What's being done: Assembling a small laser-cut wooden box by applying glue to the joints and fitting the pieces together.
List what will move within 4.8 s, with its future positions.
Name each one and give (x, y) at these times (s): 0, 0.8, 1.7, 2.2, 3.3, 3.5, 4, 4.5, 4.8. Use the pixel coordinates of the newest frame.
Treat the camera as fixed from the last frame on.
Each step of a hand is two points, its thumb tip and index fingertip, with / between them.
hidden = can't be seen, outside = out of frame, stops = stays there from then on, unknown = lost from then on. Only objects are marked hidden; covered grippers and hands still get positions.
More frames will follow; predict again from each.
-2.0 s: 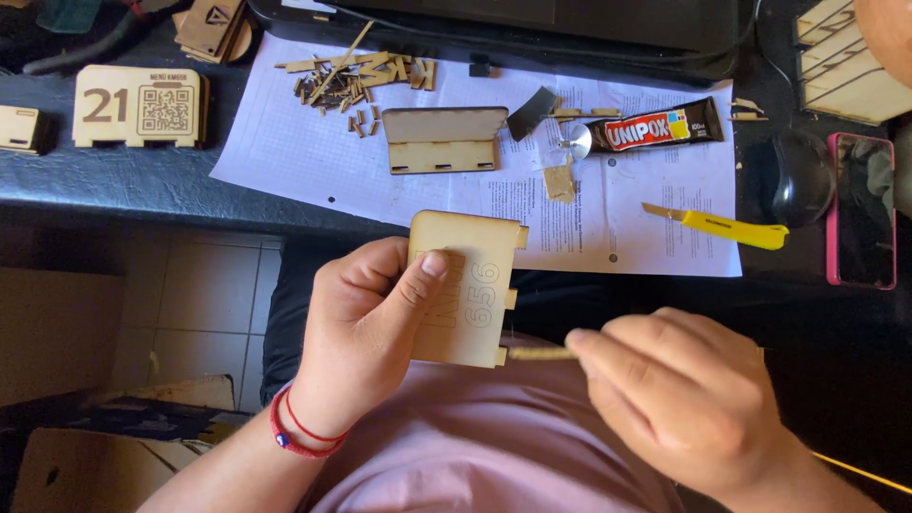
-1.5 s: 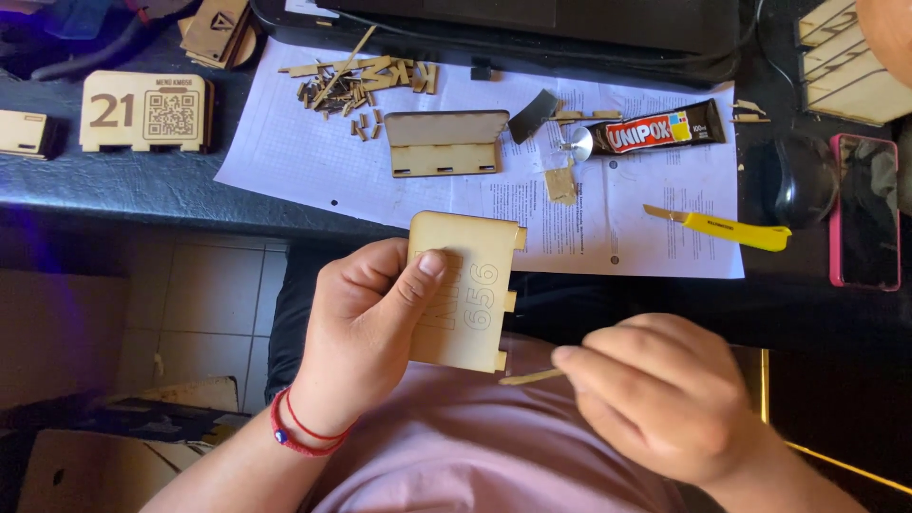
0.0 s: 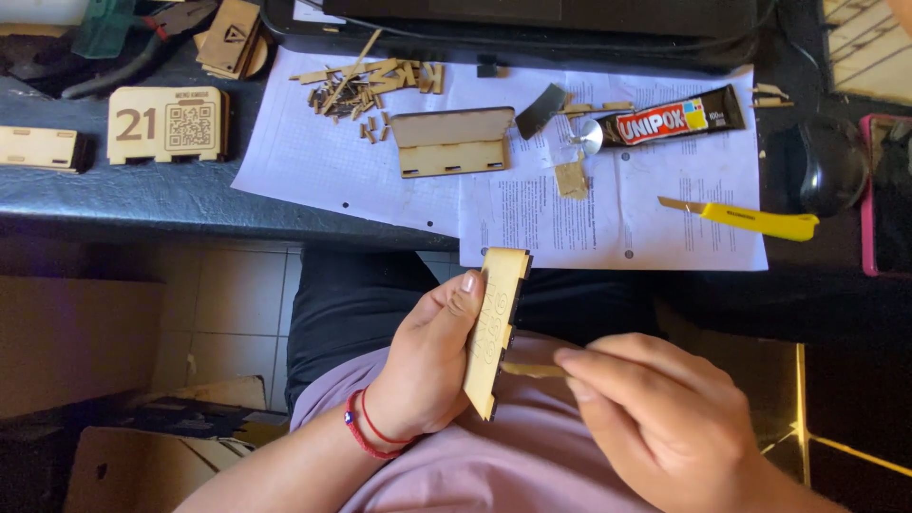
engraved wooden panel with tabs: (496, 332) (502, 344) (506, 347) (508, 351) (503, 362) (501, 363) (503, 366) (504, 368) (509, 370)
thin wooden glue stick: (544, 370) (543, 411) (548, 407) (563, 383) (572, 338) (576, 333) (585, 342) (567, 339) (584, 345)
left hand: (474, 278)/(492, 314) (478, 282)/(505, 325) (488, 287)/(509, 333) (492, 290)/(503, 336) (502, 303)/(503, 345) (497, 300)/(506, 346) (501, 302)/(499, 350) (501, 305)/(506, 352) (503, 306)/(510, 353)
right hand: (580, 376)/(567, 360) (572, 410)/(577, 432) (579, 397)/(572, 410) (600, 389)/(589, 380) (609, 356)/(592, 334) (613, 353)/(598, 332) (621, 362)/(610, 337) (603, 354)/(591, 338) (620, 363)/(611, 344)

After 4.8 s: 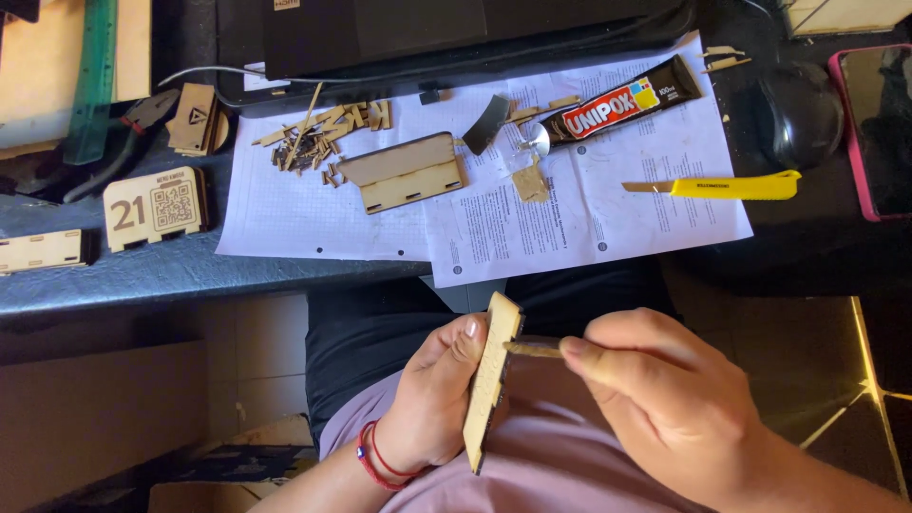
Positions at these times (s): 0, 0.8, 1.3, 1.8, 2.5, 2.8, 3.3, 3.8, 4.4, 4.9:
thin wooden glue stick: (544, 349) (548, 353) (540, 349) (540, 358) (541, 363) (545, 367) (532, 356) (573, 361) (532, 350) (533, 357)
right hand: (584, 362)/(568, 345) (586, 375)/(578, 350) (574, 368)/(564, 344) (575, 367)/(564, 348) (567, 390)/(565, 362) (573, 403)/(567, 377) (560, 363)/(554, 349) (594, 374)/(597, 357) (556, 368)/(553, 352) (559, 381)/(555, 360)

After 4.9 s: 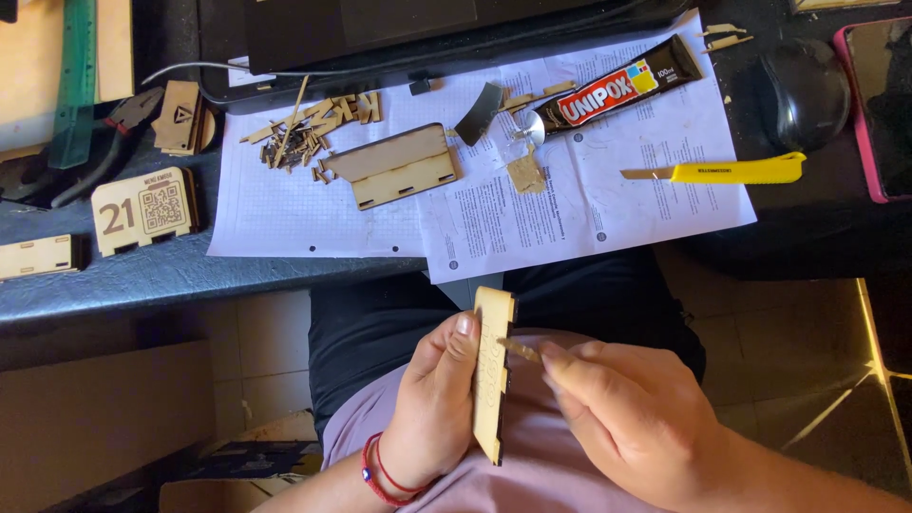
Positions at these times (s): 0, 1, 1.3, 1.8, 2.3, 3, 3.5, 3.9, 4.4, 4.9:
engraved wooden panel with tabs: (492, 375) (494, 377) (488, 377) (484, 385) (475, 370) (494, 389) (494, 399) (477, 397) (467, 381) (439, 355)
thin wooden glue stick: (530, 353) (534, 368) (532, 378) (556, 379) (549, 405) (553, 391) (557, 364) (573, 368) (550, 317) (586, 232)
left hand: (469, 321)/(489, 366) (465, 323)/(491, 369) (463, 324)/(490, 371) (451, 328)/(480, 373) (433, 338)/(433, 375) (466, 332)/(502, 370) (486, 335)/(502, 390) (490, 336)/(497, 387) (493, 345)/(498, 389) (468, 335)/(470, 388)
right hand: (557, 378)/(553, 356) (554, 394)/(548, 367) (554, 402)/(541, 375) (587, 406)/(577, 390) (583, 424)/(573, 444) (583, 388)/(572, 370) (606, 353)/(592, 344) (624, 359)/(616, 348) (598, 303)/(592, 307) (611, 229)/(605, 228)

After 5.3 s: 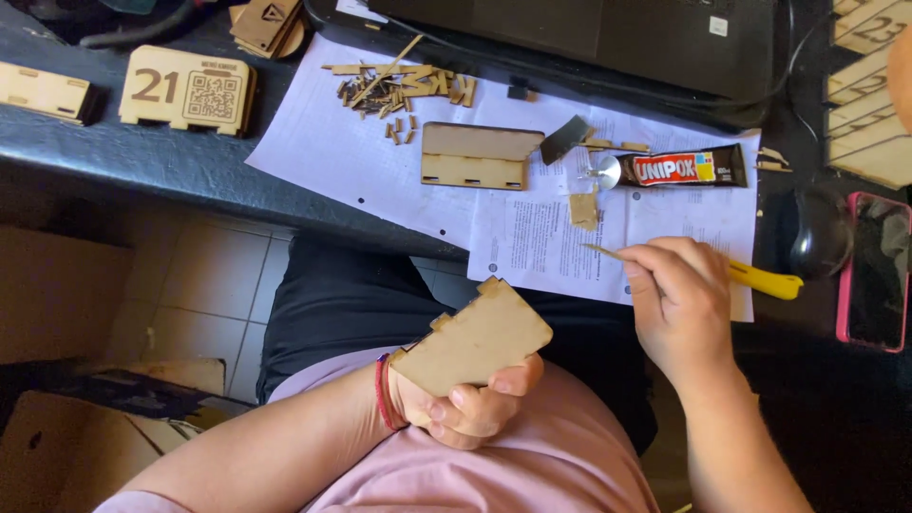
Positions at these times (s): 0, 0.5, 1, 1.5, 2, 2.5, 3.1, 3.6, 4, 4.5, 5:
engraved wooden panel with tabs: (472, 341) (472, 337) (431, 340) (471, 318) (510, 273) (491, 171) (481, 170) stops
thin wooden glue stick: (611, 254) (618, 241) (624, 223) (627, 223) hidden hidden hidden hidden hidden hidden hidden
left hand: (497, 316)/(495, 384) (482, 312)/(492, 372) (460, 301)/(464, 341) (443, 296)/(456, 293) (476, 273)/(495, 245) (461, 177)/(425, 169) (455, 175)/(420, 171) stops
right hand: (633, 259)/(623, 254) (640, 245)/(633, 243) (642, 235)/(637, 227) (656, 231)/(644, 221) (567, 263)/(557, 210) (563, 179)/(522, 150) (553, 173)/(514, 147) (552, 173)/(516, 149) (545, 172)/(513, 150) (535, 172)/(511, 159) (550, 179)/(514, 167)

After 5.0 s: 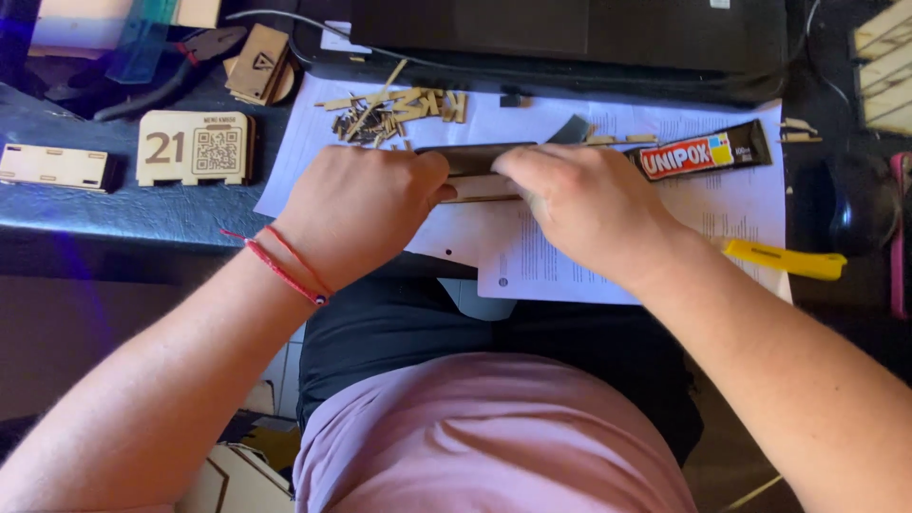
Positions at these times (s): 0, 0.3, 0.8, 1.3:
left hand: (447, 194)/(413, 192) (446, 195)/(410, 196) (437, 190)/(424, 194) (436, 196)/(432, 167)
right hand: (544, 182)/(505, 175) (543, 186)/(513, 183) (521, 180)/(500, 178) (557, 184)/(536, 138)

